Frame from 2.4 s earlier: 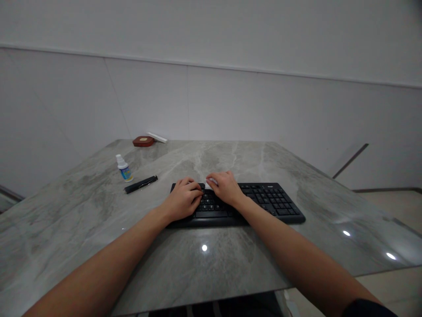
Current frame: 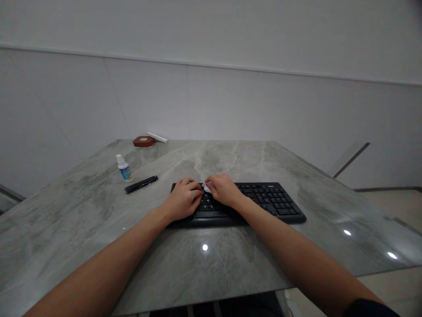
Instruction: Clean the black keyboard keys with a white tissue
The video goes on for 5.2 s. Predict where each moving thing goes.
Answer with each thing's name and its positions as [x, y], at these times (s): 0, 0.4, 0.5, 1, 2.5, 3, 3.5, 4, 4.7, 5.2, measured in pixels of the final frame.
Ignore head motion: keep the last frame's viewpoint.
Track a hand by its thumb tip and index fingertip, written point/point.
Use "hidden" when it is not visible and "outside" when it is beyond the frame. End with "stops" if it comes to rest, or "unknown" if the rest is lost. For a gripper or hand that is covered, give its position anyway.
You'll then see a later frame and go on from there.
white tissue: [207, 188] [207, 189] [207, 189] [207, 190] [208, 189] [209, 189] [209, 187] [210, 186] [210, 190] [215, 184]
right hand: [207, 184]/[206, 184] [207, 184]/[205, 186] [207, 184]/[205, 186] [207, 186]/[205, 188] [208, 184]/[206, 187] [209, 185]/[206, 187] [210, 182]/[207, 185] [210, 181]/[208, 183] [209, 182]/[208, 183] [216, 184]/[213, 179]

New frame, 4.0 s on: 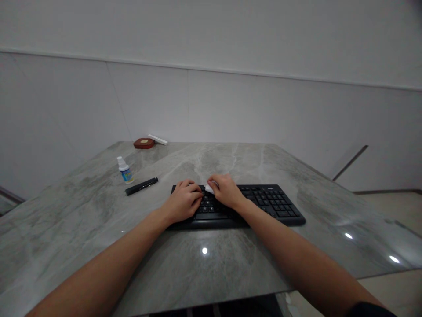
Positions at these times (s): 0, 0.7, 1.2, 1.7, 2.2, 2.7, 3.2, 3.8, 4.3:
white tissue: [210, 188] [210, 192] [215, 186] [214, 187] [214, 187] [215, 186] [216, 188] stops
right hand: [210, 183]/[208, 185] [209, 184]/[208, 185] [216, 186]/[213, 181] [214, 190]/[208, 184] [214, 190]/[209, 185] [215, 190]/[211, 185] [216, 191]/[211, 187] stops

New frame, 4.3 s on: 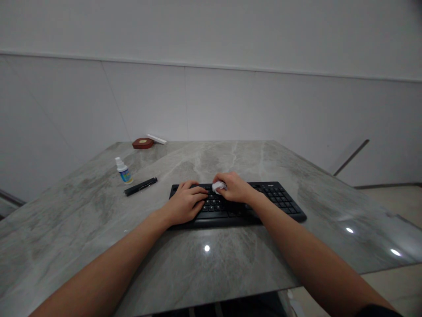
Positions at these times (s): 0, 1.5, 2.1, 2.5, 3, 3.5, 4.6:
left hand: [204, 202]/[211, 199] [204, 202]/[210, 199] [204, 201]/[210, 199] [205, 203]/[211, 200] [207, 204]/[212, 196] [209, 210]/[211, 196] [209, 209]/[211, 195]
right hand: [219, 189]/[213, 186] [213, 188]/[208, 184] [216, 184]/[213, 178] [214, 187]/[209, 182] [215, 183]/[212, 177] [217, 181]/[218, 175] [217, 187]/[209, 182]

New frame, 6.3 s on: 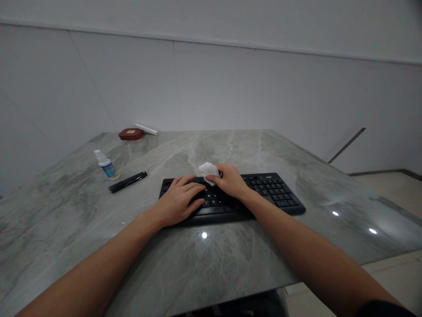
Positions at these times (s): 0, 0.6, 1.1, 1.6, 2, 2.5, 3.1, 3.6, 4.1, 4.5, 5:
white tissue: [209, 172] [201, 178] [201, 185] [213, 171] [212, 179] stops
left hand: [202, 200]/[208, 189] [191, 184]/[193, 180] [191, 187]/[197, 181] [198, 191]/[204, 182] [202, 200]/[205, 190] stops
right hand: [206, 177]/[209, 176] [200, 186]/[201, 188] [196, 191]/[194, 181] [207, 172]/[206, 172] [209, 183]/[205, 180] [210, 185]/[206, 185] stops

